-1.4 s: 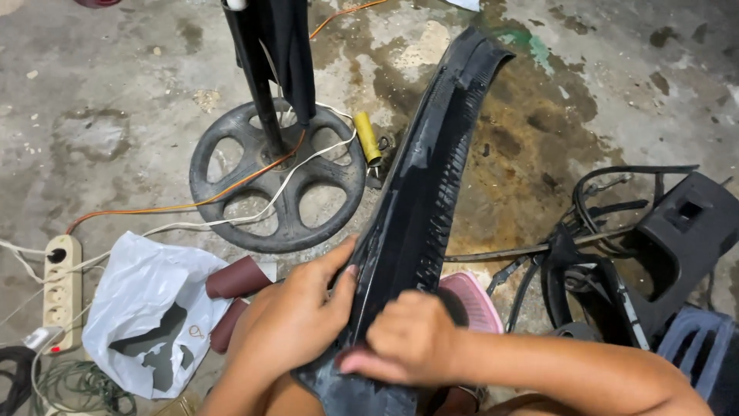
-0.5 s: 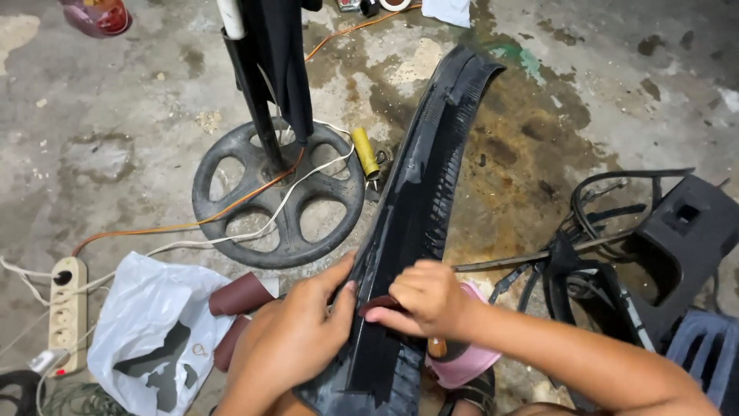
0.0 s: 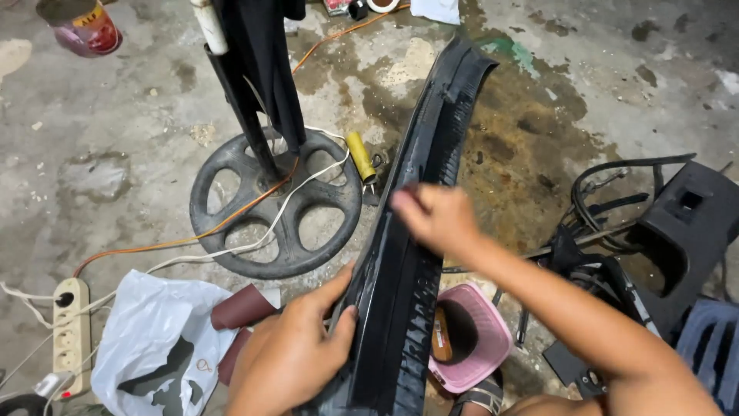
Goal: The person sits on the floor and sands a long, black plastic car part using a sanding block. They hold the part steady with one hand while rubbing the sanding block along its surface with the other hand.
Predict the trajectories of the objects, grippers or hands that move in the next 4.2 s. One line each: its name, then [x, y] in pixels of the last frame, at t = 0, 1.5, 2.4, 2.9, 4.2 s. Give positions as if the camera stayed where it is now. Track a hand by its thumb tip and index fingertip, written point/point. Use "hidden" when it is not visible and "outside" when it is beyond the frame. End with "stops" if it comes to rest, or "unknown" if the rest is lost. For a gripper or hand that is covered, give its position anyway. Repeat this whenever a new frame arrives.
long black plastic car cowl panel: [413, 225] [405, 237] [387, 224] [396, 222] [393, 217]
small folded maroon sandpaper piece: [408, 192] [425, 392] [474, 297] hidden hidden
left hand: [352, 312]/[357, 264] [341, 297]/[342, 258] [339, 306]/[321, 294] [355, 315]/[341, 313] [352, 301]/[352, 329]
right hand: [397, 195]/[409, 221] [414, 404]/[439, 386] [461, 289]/[471, 296] [458, 332]/[463, 324] [373, 299]/[379, 297]

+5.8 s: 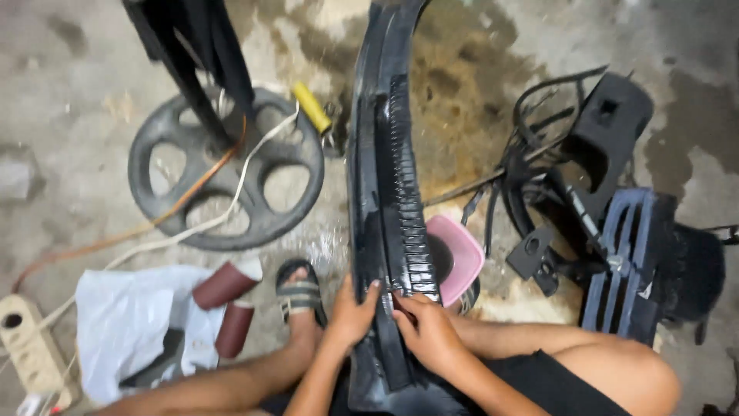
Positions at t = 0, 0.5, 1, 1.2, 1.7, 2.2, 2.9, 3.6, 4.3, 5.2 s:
long black plastic car cowl panel: [385, 185] [391, 201] [388, 201] stops
small folded maroon sandpaper piece: [398, 294] hidden hidden hidden [396, 286] [398, 296] [393, 235] [389, 222] [396, 269] [389, 227]
left hand: [375, 283]/[365, 272] [382, 297]/[363, 292] [378, 298]/[370, 299] [378, 302]/[370, 300] [377, 300]/[366, 301] [377, 304]/[364, 302] [381, 300]/[364, 299] [381, 299]/[368, 297] [381, 302]/[369, 301] [377, 303]/[358, 291]
right hand: [395, 312]/[390, 296] [398, 312]/[399, 313] [401, 317]/[395, 300] [395, 292]/[392, 274] [393, 298]/[392, 296] [394, 310]/[392, 292] [387, 246]/[386, 235] [401, 264]/[390, 231] [377, 338]/[395, 283] [363, 265]/[387, 230]

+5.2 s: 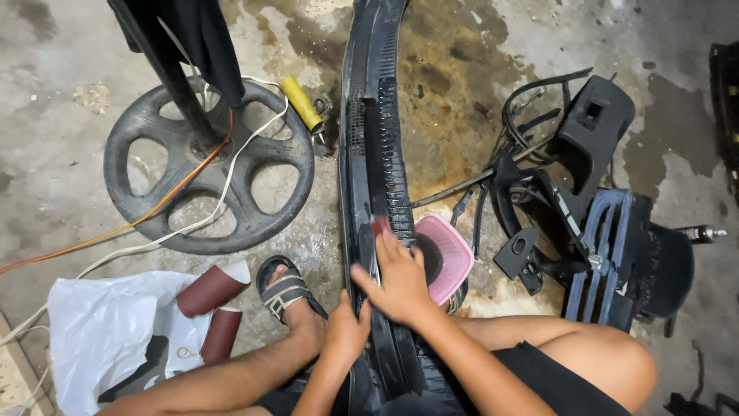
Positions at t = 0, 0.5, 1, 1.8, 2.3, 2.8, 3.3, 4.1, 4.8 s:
small folded maroon sandpaper piece: [380, 228] [382, 257] [389, 274] [380, 220] [385, 223] [382, 222] [383, 218] [384, 228] [383, 212]
left hand: [366, 302]/[345, 289] [370, 299]/[358, 297] [370, 298]/[348, 292] [368, 298]/[354, 296] [368, 299]/[356, 298] [369, 299]/[353, 296] [370, 301]/[349, 293] [368, 297]/[359, 298] [362, 286]/[369, 298]
right hand: [353, 267]/[377, 230] [361, 325]/[380, 265] [367, 342]/[382, 279] [356, 267]/[375, 222] [358, 267]/[377, 223] [356, 263]/[376, 221] [355, 262]/[376, 219] [358, 269]/[378, 226] [353, 252]/[377, 213]

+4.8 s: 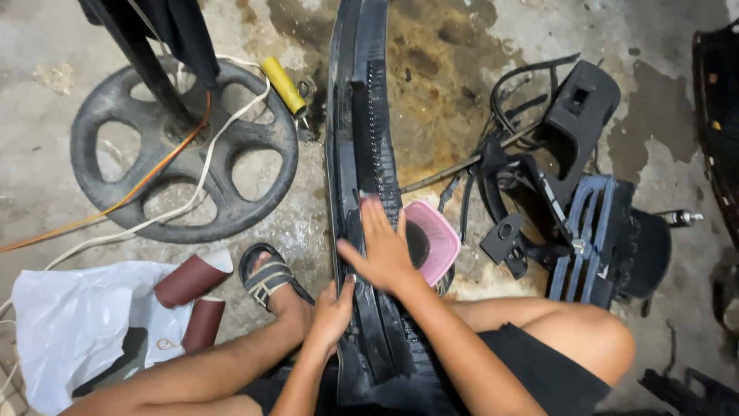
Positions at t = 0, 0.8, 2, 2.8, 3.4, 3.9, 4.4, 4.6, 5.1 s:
small folded maroon sandpaper piece: [369, 201] [375, 247] [366, 192] [372, 238] [366, 194] [365, 194] [364, 199] [368, 247] [363, 208]
left hand: [349, 277]/[356, 289] [329, 275]/[331, 270] [335, 272]/[344, 276] [335, 271]/[346, 279] [336, 267]/[348, 275] [333, 269]/[344, 272] [332, 270]/[342, 272] stops
right hand: [338, 242]/[363, 202] [349, 297]/[368, 248] [340, 232]/[361, 195] [354, 288]/[368, 243] [340, 234]/[362, 198] [339, 233]/[363, 199] [339, 235]/[362, 203] [344, 294]/[363, 243] [336, 254]/[361, 211]

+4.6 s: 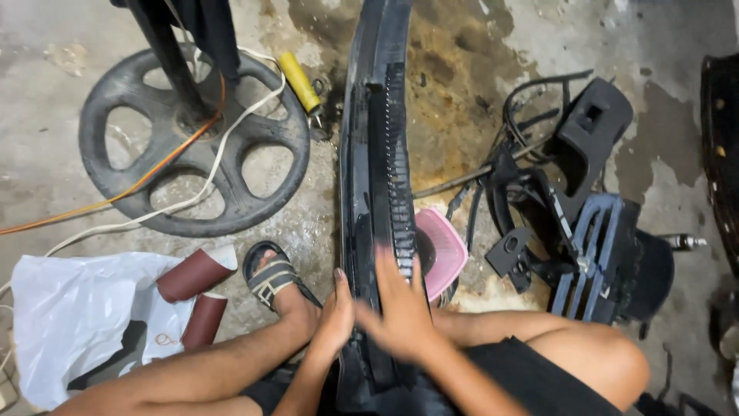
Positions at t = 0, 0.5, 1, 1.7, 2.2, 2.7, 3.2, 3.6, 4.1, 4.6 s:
long black plastic car cowl panel: [374, 183] [377, 179] [374, 178] [379, 185] [381, 197] [384, 198] [382, 187] stops
small folded maroon sandpaper piece: [382, 248] [379, 209] [378, 189] [397, 345] [396, 324] [396, 329] [396, 319] [383, 223] [406, 376] [383, 200]
right hand: [354, 295]/[376, 244] [349, 254]/[375, 212] [352, 231]/[372, 198] outside/[389, 349] [386, 377]/[387, 325] [381, 383]/[387, 330] [380, 369]/[386, 320] [357, 270]/[377, 231] outside/[398, 380] [362, 221]/[375, 198]

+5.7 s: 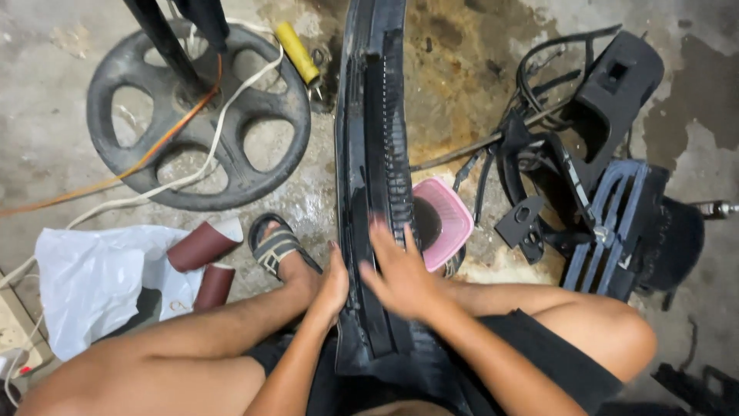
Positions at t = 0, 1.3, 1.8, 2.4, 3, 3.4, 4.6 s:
small folded maroon sandpaper piece: [378, 222] [397, 315] [445, 284] [440, 254] [435, 222] [391, 260] [383, 198]
left hand: [333, 242]/[333, 245] [339, 248]/[343, 245] [345, 247]/[346, 248] [353, 242]/[350, 269] [376, 254]/[365, 257] [353, 245]/[357, 250] [353, 243]/[354, 250]
right hand: [362, 267]/[370, 232] [387, 356]/[392, 325] [460, 286]/[454, 269] [420, 235]/[426, 226] [437, 232]/[441, 200] [391, 287]/[386, 258] [362, 244]/[379, 201]

